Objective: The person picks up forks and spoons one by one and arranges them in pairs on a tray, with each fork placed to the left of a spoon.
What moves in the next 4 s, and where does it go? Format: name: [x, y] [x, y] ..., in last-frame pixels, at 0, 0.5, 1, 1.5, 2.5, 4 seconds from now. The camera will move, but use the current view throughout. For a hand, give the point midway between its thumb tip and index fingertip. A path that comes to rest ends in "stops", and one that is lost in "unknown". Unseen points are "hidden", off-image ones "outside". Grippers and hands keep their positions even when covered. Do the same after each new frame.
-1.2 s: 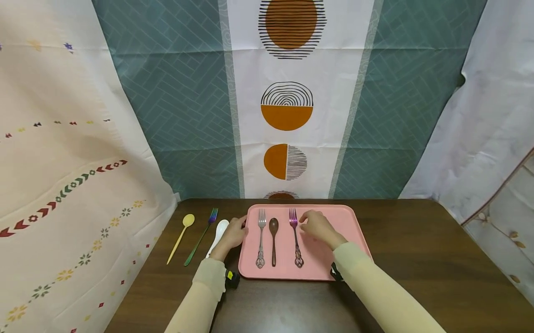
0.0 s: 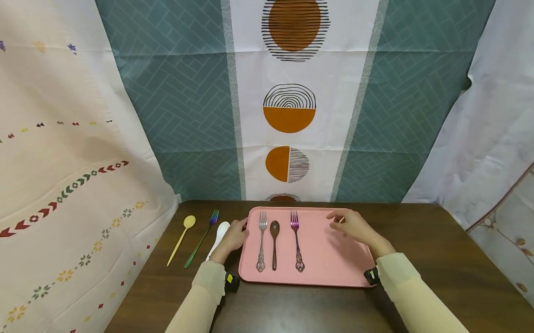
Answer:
left hand: [245, 224] [245, 223] [245, 224] [246, 223] [245, 224] [234, 220]
right hand: [327, 222] [336, 220] [346, 219] [355, 220] [359, 227] [359, 233]

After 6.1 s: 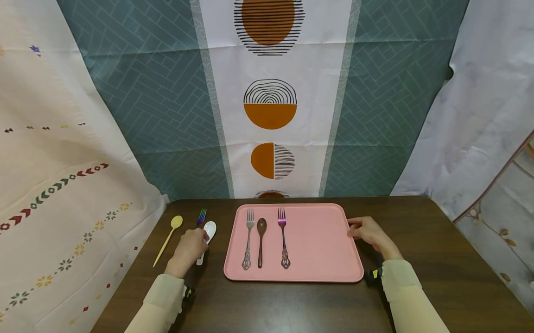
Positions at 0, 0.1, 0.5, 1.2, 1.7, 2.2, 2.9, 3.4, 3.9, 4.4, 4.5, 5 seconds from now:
white ceramic soup spoon: [207, 238] [207, 238] [208, 239] [215, 231] [226, 227] [235, 227] [257, 225] [269, 227] [279, 229] [288, 235] [289, 237] [295, 240]
left hand: [203, 244] [204, 245] [205, 246] [214, 234] [226, 230] [235, 230] [257, 228] [270, 229] [280, 232] [289, 238] [290, 240] [294, 244]

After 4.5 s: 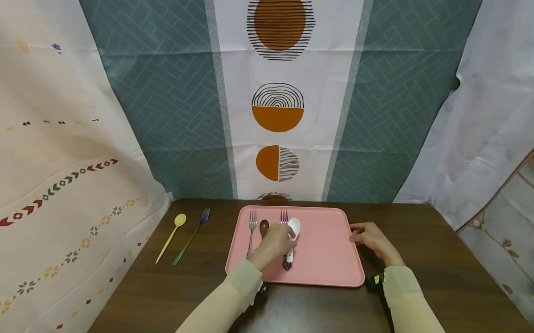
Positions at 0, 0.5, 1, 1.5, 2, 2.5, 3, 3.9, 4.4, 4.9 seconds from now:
left hand: [292, 242] [296, 246] [296, 248] [297, 248] [297, 248] [298, 245] [296, 235] [274, 224] [259, 222] [237, 220]

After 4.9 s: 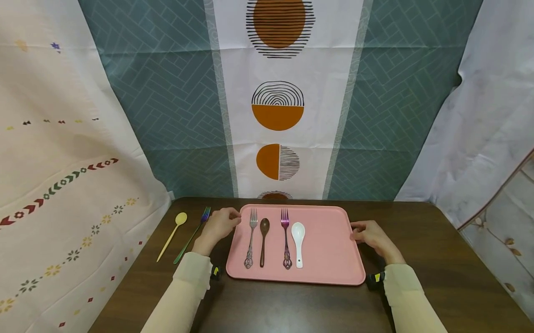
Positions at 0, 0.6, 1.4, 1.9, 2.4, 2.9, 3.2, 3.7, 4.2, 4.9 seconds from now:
iridescent fork with green handle: [193, 235] [193, 235] [193, 235] [193, 235] [202, 223] [200, 226] [200, 227] [201, 229] [202, 229] [200, 234]
left hand: [238, 219] [225, 220] [203, 216] [197, 219] [196, 223] [196, 226] stops

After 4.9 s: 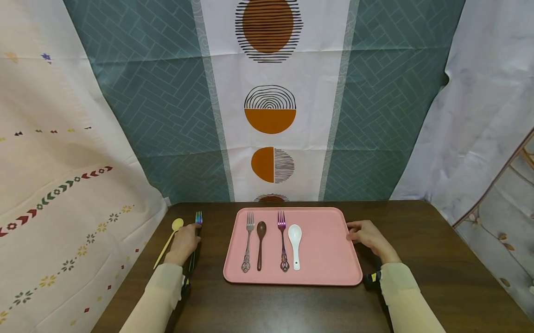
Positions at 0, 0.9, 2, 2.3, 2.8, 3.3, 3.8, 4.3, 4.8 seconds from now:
iridescent fork with green handle: [196, 239] [198, 237] [221, 229] [226, 230] [237, 230] [256, 228] [275, 230] [297, 233] [309, 235]
left hand: [196, 232] [198, 230] [221, 221] [227, 221] [240, 219] [259, 220] [278, 222] [298, 226] [309, 229]

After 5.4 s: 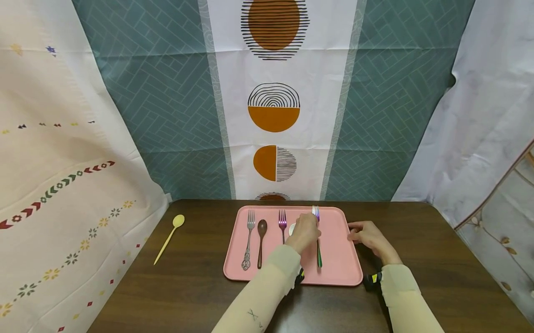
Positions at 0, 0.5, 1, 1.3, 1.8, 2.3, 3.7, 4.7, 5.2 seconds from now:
left hand: [314, 233] [314, 232] [314, 232] [314, 233] [314, 235] [315, 235] [316, 236] [302, 218] [279, 210]

